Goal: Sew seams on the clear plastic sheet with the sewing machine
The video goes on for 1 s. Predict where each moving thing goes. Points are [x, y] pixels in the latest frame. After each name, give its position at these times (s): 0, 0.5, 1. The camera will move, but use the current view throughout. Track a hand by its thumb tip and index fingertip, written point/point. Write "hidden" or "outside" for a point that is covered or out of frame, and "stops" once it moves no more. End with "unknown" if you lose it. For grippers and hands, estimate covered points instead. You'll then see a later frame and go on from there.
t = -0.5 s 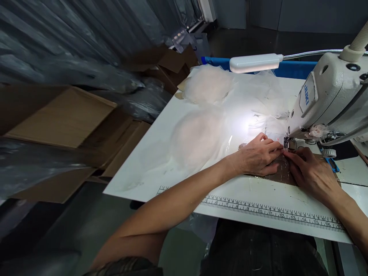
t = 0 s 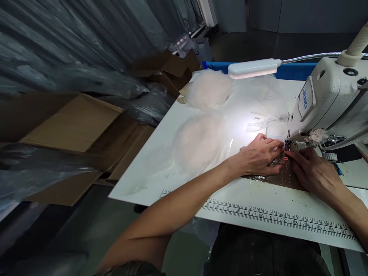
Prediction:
left hand: [281, 164]/[283, 152] [282, 164]/[282, 147] [282, 163]/[285, 142]
right hand: [294, 162]/[288, 152] [302, 150]/[302, 159] [306, 155]/[309, 158]

